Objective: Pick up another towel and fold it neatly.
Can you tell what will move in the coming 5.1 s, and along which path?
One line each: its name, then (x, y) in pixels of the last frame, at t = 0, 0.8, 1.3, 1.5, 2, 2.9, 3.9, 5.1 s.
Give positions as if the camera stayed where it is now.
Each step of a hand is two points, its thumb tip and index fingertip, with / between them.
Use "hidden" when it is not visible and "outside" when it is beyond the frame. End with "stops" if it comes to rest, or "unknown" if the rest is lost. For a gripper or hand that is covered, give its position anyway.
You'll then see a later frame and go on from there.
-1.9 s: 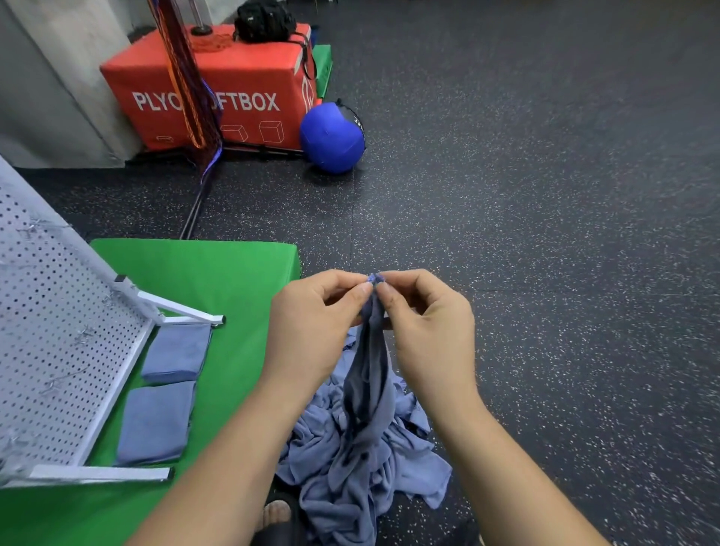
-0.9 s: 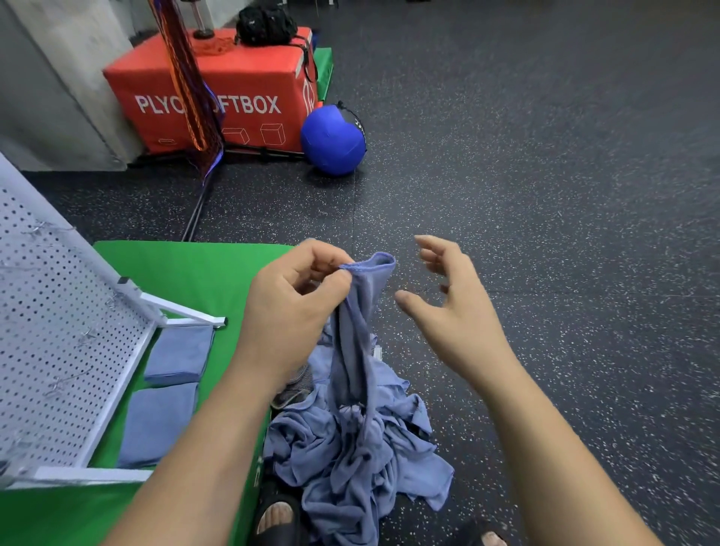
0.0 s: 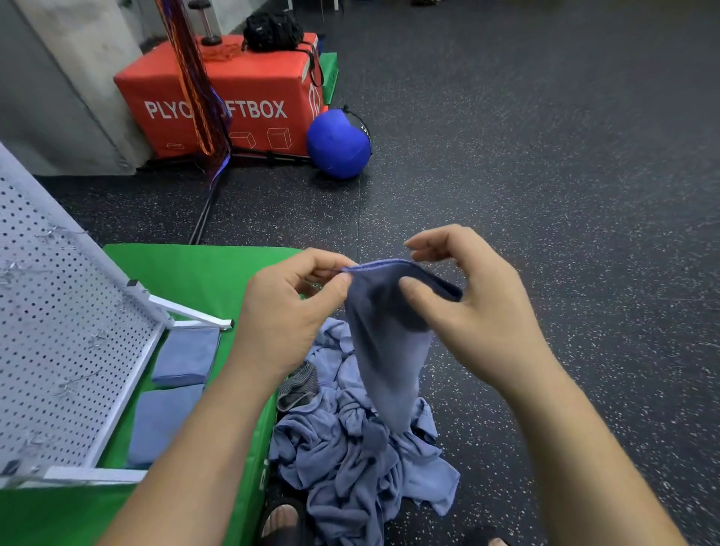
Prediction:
blue-grey towel: (389, 338) (392, 351) (427, 314) (430, 321) (406, 370) (414, 299) (348, 371) (379, 360)
left hand: (344, 278)/(351, 269) (378, 339)/(367, 326) (356, 355)/(346, 344) (347, 349)/(346, 338) (382, 324)/(383, 319) (350, 331)/(348, 300) (361, 325)/(348, 316) (350, 289)/(343, 268)
right hand: (411, 285)/(414, 253) (412, 271)/(411, 273) (517, 216)/(512, 216) (534, 213)/(528, 214) (389, 331)/(389, 296) (488, 237)/(490, 246) (349, 364)/(370, 366) (381, 299)/(395, 317)

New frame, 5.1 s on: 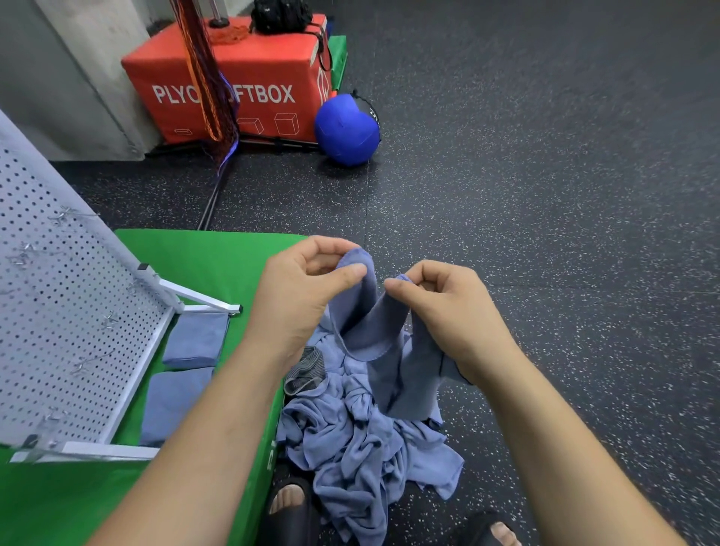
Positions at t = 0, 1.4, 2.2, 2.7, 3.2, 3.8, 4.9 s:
blue-grey towel: (388, 343) (404, 340) (405, 341) (387, 365) (414, 353) (382, 333) (424, 283)
left hand: (360, 273)/(353, 251) (377, 301)/(365, 265) (381, 277)/(380, 280) (368, 279)/(355, 285) (412, 303)/(403, 298) (402, 291)/(382, 277) (378, 290)/(377, 267)
right hand: (391, 283)/(405, 301) (405, 261)/(409, 274) (392, 276)/(400, 288) (426, 257)/(434, 269) (411, 259)/(420, 270) (422, 302)/(398, 273) (451, 241)/(451, 238)

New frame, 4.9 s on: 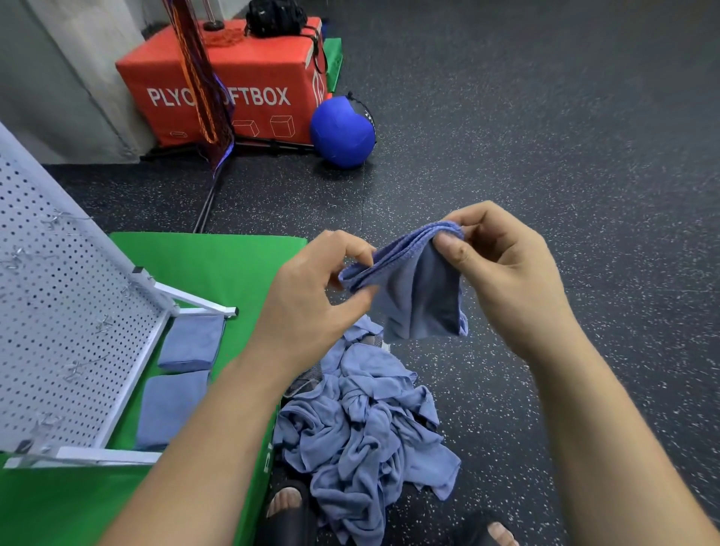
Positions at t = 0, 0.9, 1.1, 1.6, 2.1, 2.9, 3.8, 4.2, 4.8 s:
blue-grey towel: (416, 284) (393, 291) (392, 296) (409, 310) (377, 336) (415, 301) (413, 273) (390, 314) (382, 298)
left hand: (371, 292)/(370, 268) (346, 263)/(330, 253) (340, 263)/(331, 250) (347, 289)/(342, 281) (373, 310)/(368, 287) (362, 335)/(357, 331) (310, 252)/(308, 258) (355, 251)/(341, 260) (355, 243)/(382, 261)
right hand: (443, 242)/(442, 239) (445, 246)/(446, 245) (446, 245)/(446, 245) (460, 256)/(461, 262) (410, 312)/(400, 278) (447, 240)/(447, 239) (518, 212)/(516, 222) (440, 238)/(450, 249) (373, 267)/(391, 263)

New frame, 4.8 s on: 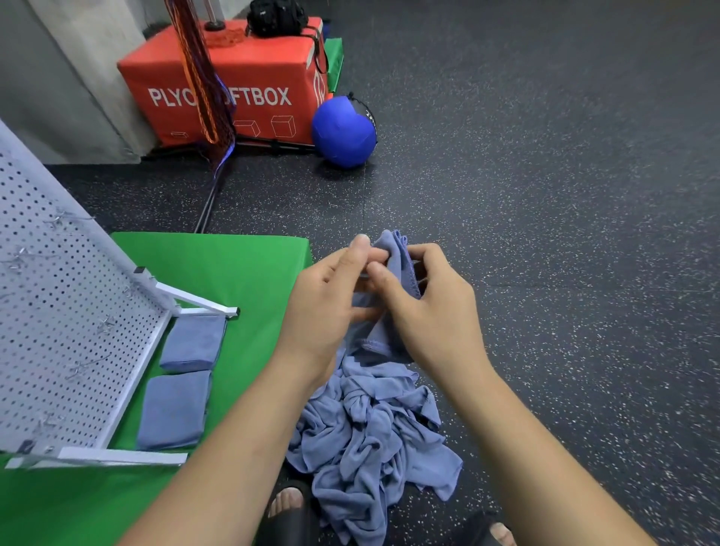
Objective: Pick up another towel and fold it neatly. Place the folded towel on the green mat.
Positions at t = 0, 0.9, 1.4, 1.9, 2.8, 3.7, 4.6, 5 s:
blue-grey towel: (386, 298) (352, 252) (345, 269) (375, 301) (290, 328) (191, 334) stops
left hand: (358, 243)/(385, 261) (330, 253)/(338, 250) (339, 272)/(333, 254) (339, 271)/(321, 262) (277, 289)/(267, 302) (167, 328)/(165, 317) (314, 371)/(313, 359) (343, 347)/(345, 332)
right hand: (377, 267)/(394, 263) (362, 299)/(383, 248) (362, 305)/(435, 200) (393, 264)/(400, 265) (306, 317)/(311, 314) (214, 343)/(217, 324) (351, 362)/(347, 357) (357, 342)/(348, 332)

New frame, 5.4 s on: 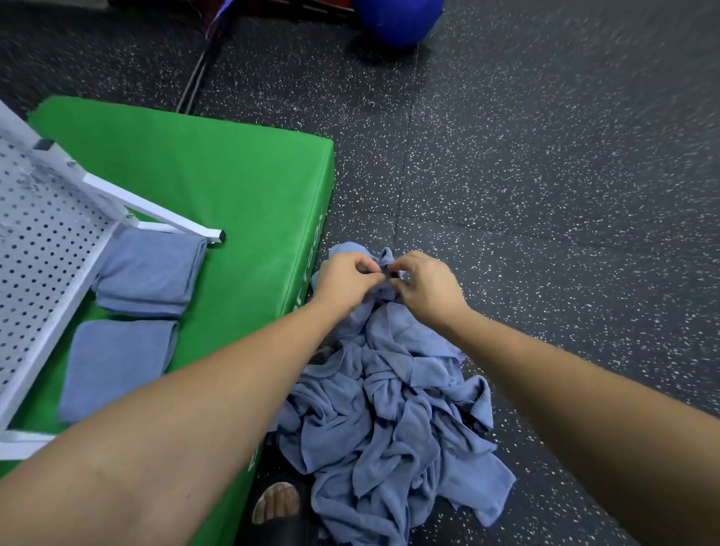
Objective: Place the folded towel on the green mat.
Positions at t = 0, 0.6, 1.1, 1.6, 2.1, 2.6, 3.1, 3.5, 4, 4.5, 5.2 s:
blue-grey towel: (377, 281) (506, 232) hidden hidden outside hidden hidden hidden hidden hidden hidden
left hand: (380, 281)/(379, 276) (420, 142)/(437, 132) unknown
right hand: (397, 280)/(390, 273) (580, 169)/(583, 138) outside unknown

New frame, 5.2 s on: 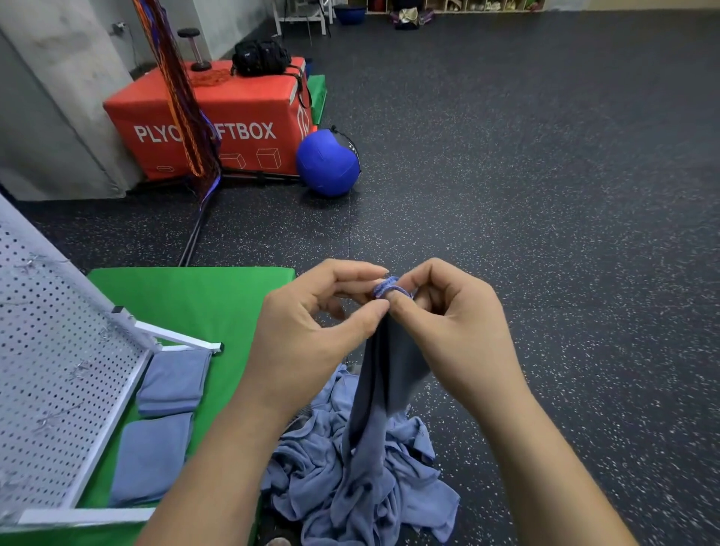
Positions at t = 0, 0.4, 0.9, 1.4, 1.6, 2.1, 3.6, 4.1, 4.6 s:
blue-grey towel: (382, 377) (363, 356) (347, 363) (377, 352) (392, 350) (368, 375) (412, 345) (407, 346) (371, 383)
left hand: (380, 304)/(380, 273) (331, 289)/(338, 280) (305, 292)/(336, 288) (316, 289)/(330, 280) (328, 287)/(336, 275) (374, 311)/(366, 283) (314, 381)/(308, 381) (309, 400)/(291, 409) (348, 351)/(350, 358)
right hand: (390, 296)/(402, 307) (391, 318)/(404, 315) (385, 338)/(403, 331) (417, 285)/(436, 292) (430, 284)/(441, 251) (387, 308)/(394, 306) (505, 240)/(509, 241) (496, 245)/(500, 245) (412, 315)/(414, 272)

